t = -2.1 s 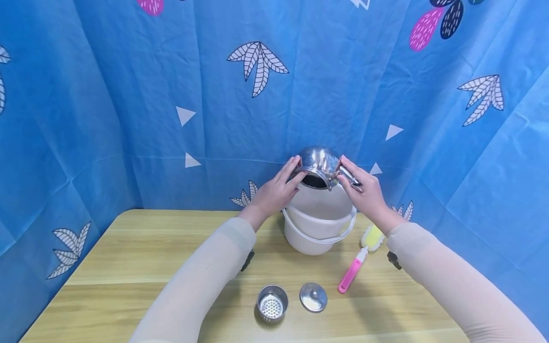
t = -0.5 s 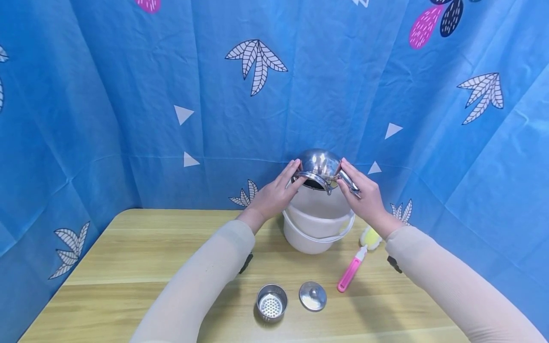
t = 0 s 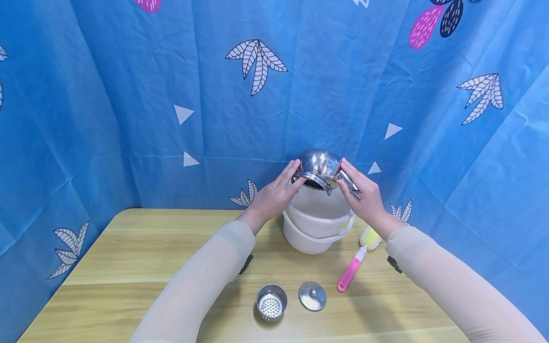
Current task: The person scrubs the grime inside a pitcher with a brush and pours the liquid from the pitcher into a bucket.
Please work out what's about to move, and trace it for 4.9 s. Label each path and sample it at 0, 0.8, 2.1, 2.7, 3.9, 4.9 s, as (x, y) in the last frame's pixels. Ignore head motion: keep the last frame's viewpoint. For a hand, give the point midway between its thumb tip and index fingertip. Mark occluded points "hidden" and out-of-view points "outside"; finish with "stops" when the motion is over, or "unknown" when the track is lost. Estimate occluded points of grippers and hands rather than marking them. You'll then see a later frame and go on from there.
stainless steel teapot pitcher: (318, 170) (319, 168) (320, 167) (321, 166) (322, 164) (324, 160)

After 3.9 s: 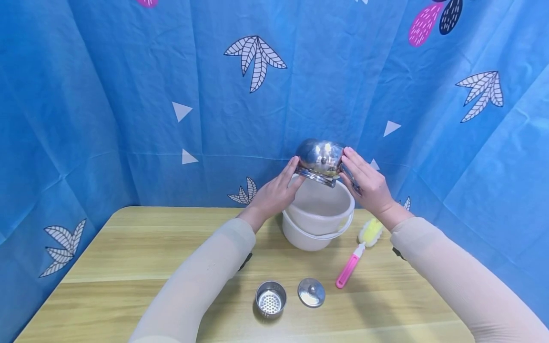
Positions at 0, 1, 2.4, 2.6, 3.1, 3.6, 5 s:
stainless steel teapot pitcher: (321, 161) (323, 157) (324, 156) (323, 160) (321, 165) (317, 170) (308, 178)
right hand: (339, 166) (342, 165) (342, 165) (342, 167) (339, 169) (337, 171) (328, 171)

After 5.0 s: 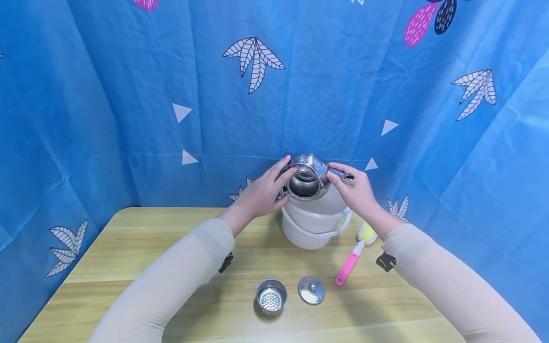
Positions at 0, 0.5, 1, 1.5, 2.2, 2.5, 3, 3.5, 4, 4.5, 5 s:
stainless steel teapot pitcher: (306, 177) (300, 177) (289, 181) (271, 190) (244, 205) (238, 212) (229, 227) (223, 240) (218, 249) (215, 255) (214, 259)
left hand: (291, 181) (285, 179) (274, 182) (256, 190) (228, 206) (221, 212) (213, 227) (207, 239) (203, 247) (200, 252) (199, 255)
right hand: (326, 169) (320, 168) (310, 171) (293, 180) (266, 195) (259, 201) (248, 215) (241, 227) (235, 236) (232, 241) (231, 245)

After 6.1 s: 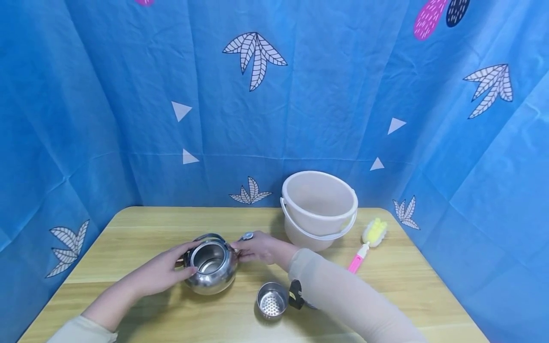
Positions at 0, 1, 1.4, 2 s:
right hand: (228, 248) (233, 243) (239, 243) unknown

